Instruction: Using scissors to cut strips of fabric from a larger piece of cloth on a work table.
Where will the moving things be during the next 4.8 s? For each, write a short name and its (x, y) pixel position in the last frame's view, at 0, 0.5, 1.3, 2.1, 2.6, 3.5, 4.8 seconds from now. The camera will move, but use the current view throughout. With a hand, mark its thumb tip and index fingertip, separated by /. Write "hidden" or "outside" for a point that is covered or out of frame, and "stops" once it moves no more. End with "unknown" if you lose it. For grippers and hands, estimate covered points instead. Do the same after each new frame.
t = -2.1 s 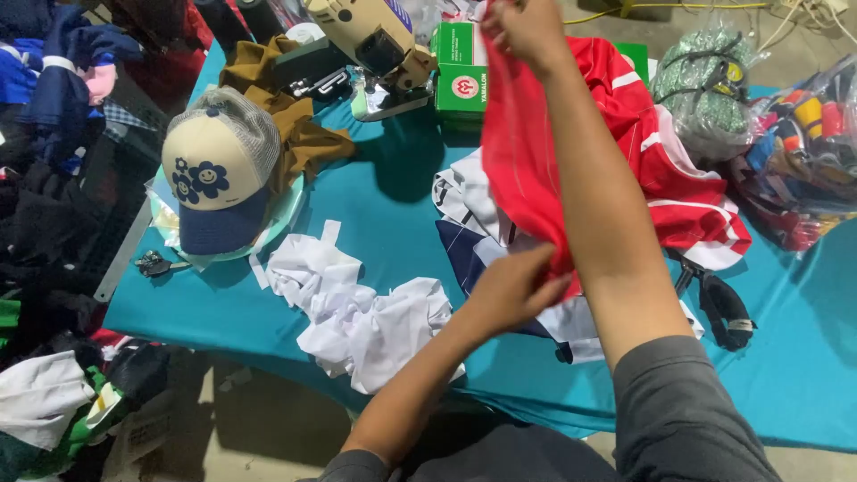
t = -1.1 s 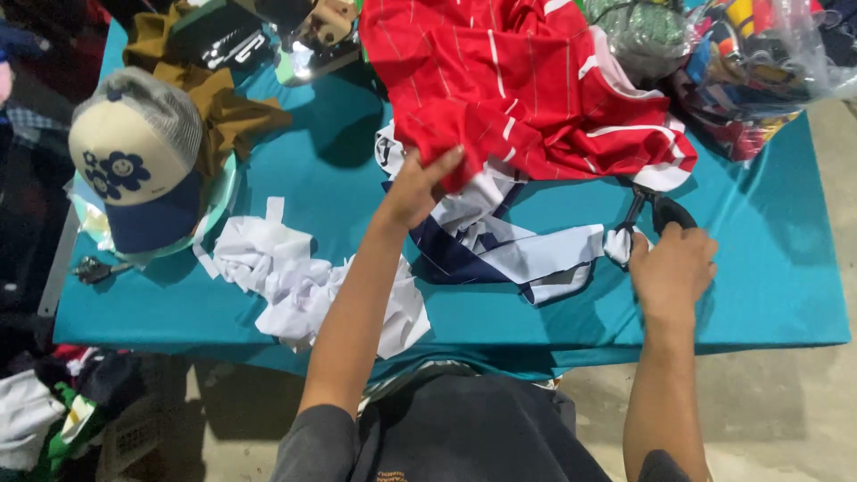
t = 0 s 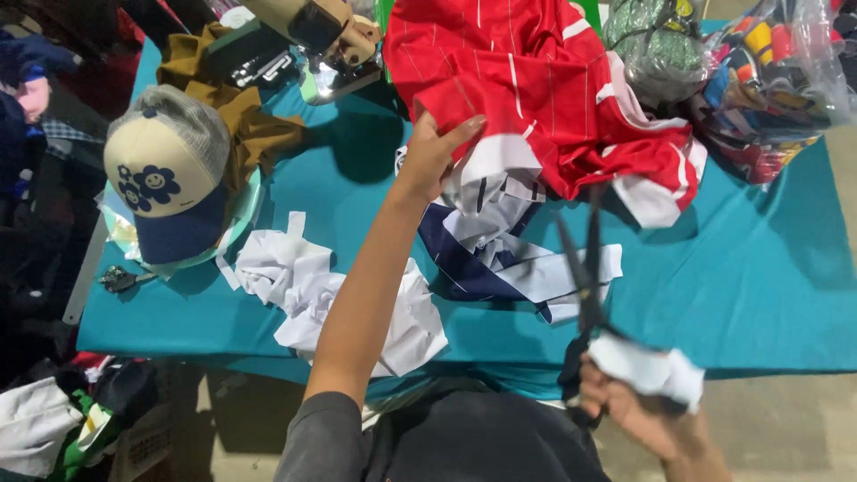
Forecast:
large black scissors with cloth-wrapped handles: (591, 311) (538, 274) (513, 222) (493, 198) (497, 203) (506, 211) (524, 207)
left hand: (482, 120)/(476, 105) (517, 143)/(496, 77) (490, 159)/(469, 74) (469, 142)/(438, 61) (477, 146)/(450, 66) (482, 151)/(459, 70) (504, 189)/(488, 72)
right hand: (660, 345)/(585, 358) (573, 351)/(525, 319) (521, 297)/(504, 275) (496, 270)/(499, 253) (495, 275)/(501, 260) (501, 284)/(510, 271) (514, 284)/(517, 251)

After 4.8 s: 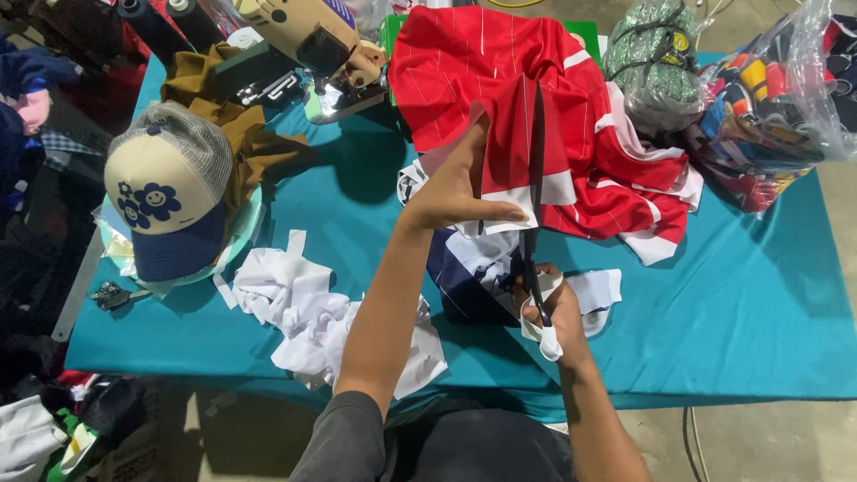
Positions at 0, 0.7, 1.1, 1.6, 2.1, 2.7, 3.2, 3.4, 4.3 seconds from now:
large black scissors with cloth-wrapped handles: (530, 234) (530, 235) (530, 235) (530, 273) (573, 311) (521, 293) (518, 264) (519, 246) (501, 247)
left hand: (511, 216)/(496, 102) (511, 217)/(497, 105) (507, 219)/(494, 106) (500, 190)/(487, 108) (494, 147)/(457, 171) (487, 140)/(476, 162) (493, 133)/(483, 167) (502, 137)/(501, 171) (499, 115)/(499, 135)
right hand: (520, 310)/(522, 275) (517, 309)/(519, 278) (519, 307)/(521, 282) (566, 361)/(526, 331) (625, 404)/(574, 367) (553, 381)/(520, 354) (538, 352)/(508, 317) (526, 341)/(505, 296) (499, 325)/(493, 293)

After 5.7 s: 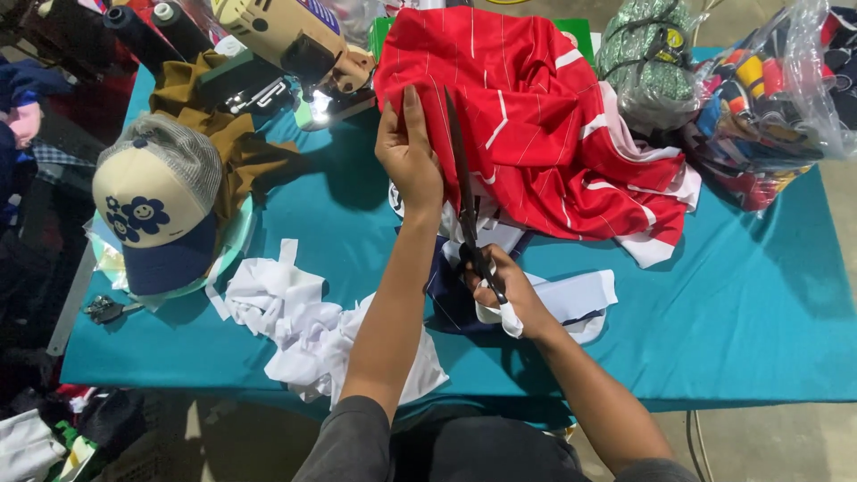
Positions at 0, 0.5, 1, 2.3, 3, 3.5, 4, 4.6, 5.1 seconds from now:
large black scissors with cloth-wrapped handles: (467, 221) (468, 219) (470, 220) (471, 217) (473, 218) (474, 218) (487, 218) stops
left hand: (410, 103)/(423, 95) (407, 100)/(416, 84) (406, 100)/(412, 82) (399, 103)/(396, 78) (396, 105)/(395, 83) (397, 104)/(395, 81) (437, 110)/(438, 89) (438, 115)/(442, 93) (440, 114)/(444, 94)
right hand: (470, 290)/(468, 271) (474, 295)/(469, 272) (468, 292)/(471, 272) (465, 286)/(477, 273) (463, 284)/(481, 276) (464, 282)/(488, 280) (471, 288)/(483, 273) (480, 282)/(487, 271) (474, 277)/(489, 268)

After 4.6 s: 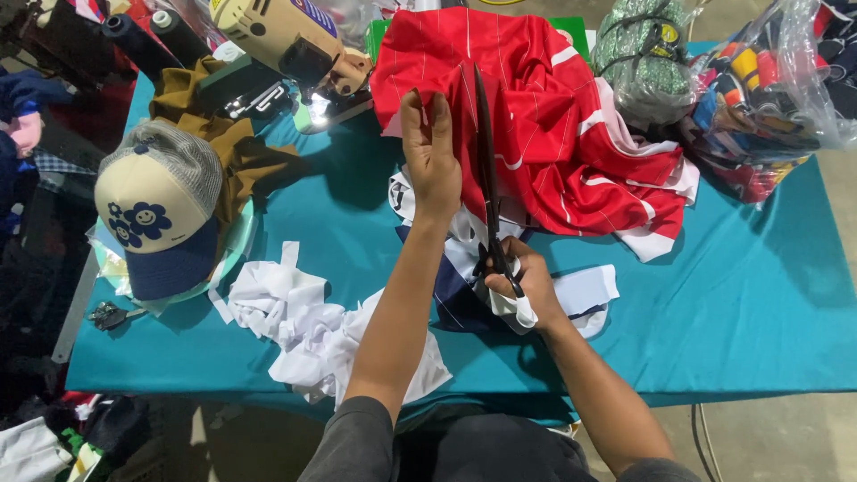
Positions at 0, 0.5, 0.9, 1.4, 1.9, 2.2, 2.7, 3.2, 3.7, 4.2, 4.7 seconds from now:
red pinstriped cloth with white trim: (522, 118) (522, 117) (521, 118) (526, 120) (518, 125) (532, 134) (478, 138) (569, 83) (522, 133) (520, 134) (515, 132)
large black scissors with cloth-wrapped handles: (491, 212) (492, 210) (492, 211) (537, 276) stops
left hand: (437, 112)/(440, 90) (439, 111)/(442, 91) (440, 111)/(443, 93) (396, 93)/(409, 98) (441, 102)/(439, 116) (517, 196)/(503, 191) (340, 110)/(338, 108) (415, 93)/(438, 94) (444, 162)/(450, 185) (441, 167)/(453, 182) (447, 181)/(451, 162)
right hand: (482, 278)/(488, 268) (476, 273)/(490, 265) (476, 271)/(493, 267) (540, 346)/(551, 315) (576, 301)/(574, 270) (531, 221)/(518, 182) (626, 204)/(601, 186) (708, 57)/(719, 30) (543, 238)/(547, 205) (548, 223)/(556, 210) (553, 221)/(558, 211)

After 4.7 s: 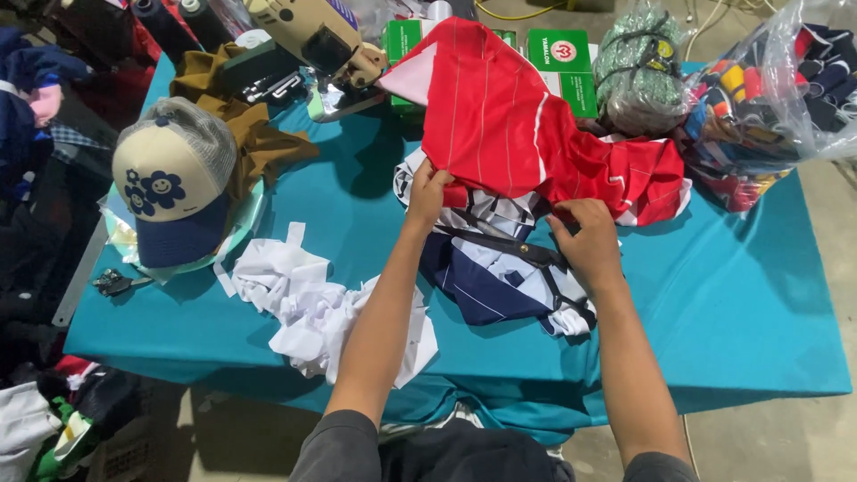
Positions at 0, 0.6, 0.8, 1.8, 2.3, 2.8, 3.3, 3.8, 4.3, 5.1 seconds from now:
red pinstriped cloth with white trim: (520, 130) (520, 129) (524, 132) (524, 133) (517, 141) (515, 155) (525, 147) (525, 144) stops
large black scissors with cloth-wrapped handles: (530, 252) (534, 254) (536, 255) (537, 299) (524, 317) (508, 344) (512, 306) (512, 273) (508, 257) (502, 257)
left hand: (454, 173)/(458, 156) (461, 154)/(458, 182) (457, 155)/(455, 181) (484, 113)/(484, 128) (464, 138)/(475, 131) (465, 153)/(465, 139) (483, 151)/(484, 133) (491, 147)/(501, 131) (494, 153)/(505, 142) (483, 149)/(498, 141)
right hand: (551, 217)/(556, 208) (569, 303)/(570, 270) (569, 306)/(577, 276) (556, 350)/(545, 348) (542, 388)/(525, 338) (526, 415)/(513, 387) (516, 378)/(520, 366) (498, 336)/(496, 313) (490, 324)/(495, 303) (494, 326)/(485, 301)

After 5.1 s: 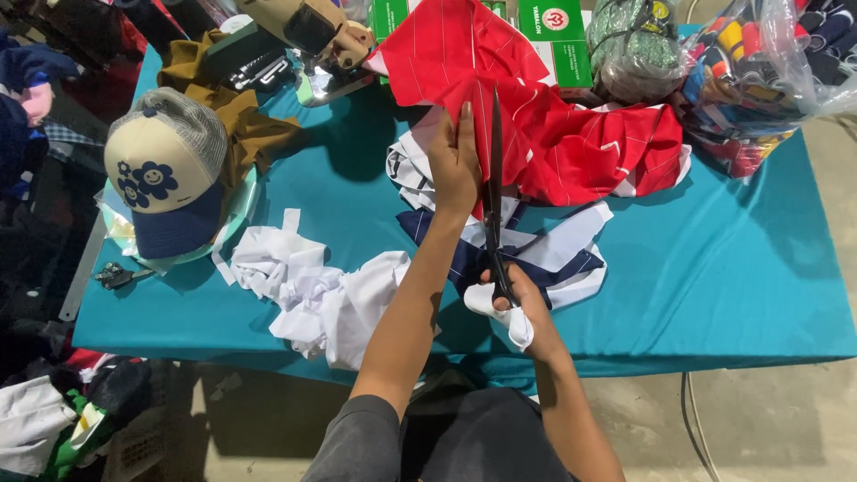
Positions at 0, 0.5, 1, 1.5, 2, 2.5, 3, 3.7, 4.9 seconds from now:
large black scissors with cloth-wrapped handles: (493, 228) (497, 223) (497, 221) (498, 221) (502, 220) (502, 220) (531, 269) (501, 255) (497, 211)
left hand: (470, 119)/(485, 109) (480, 117)/(496, 114) (474, 121)/(485, 102) (472, 117)/(486, 98) (473, 115)/(491, 99) (474, 110)/(495, 105) (434, 61)/(437, 49) (460, 66)/(449, 60) (456, 102)/(474, 98)
right hand: (489, 299)/(481, 276) (486, 285)/(486, 273) (481, 281)/(484, 278) (484, 282)/(488, 280) (485, 283)/(493, 282) (485, 281)/(494, 281) (552, 333)/(524, 324) (523, 328)/(494, 317) (490, 278)/(488, 262)

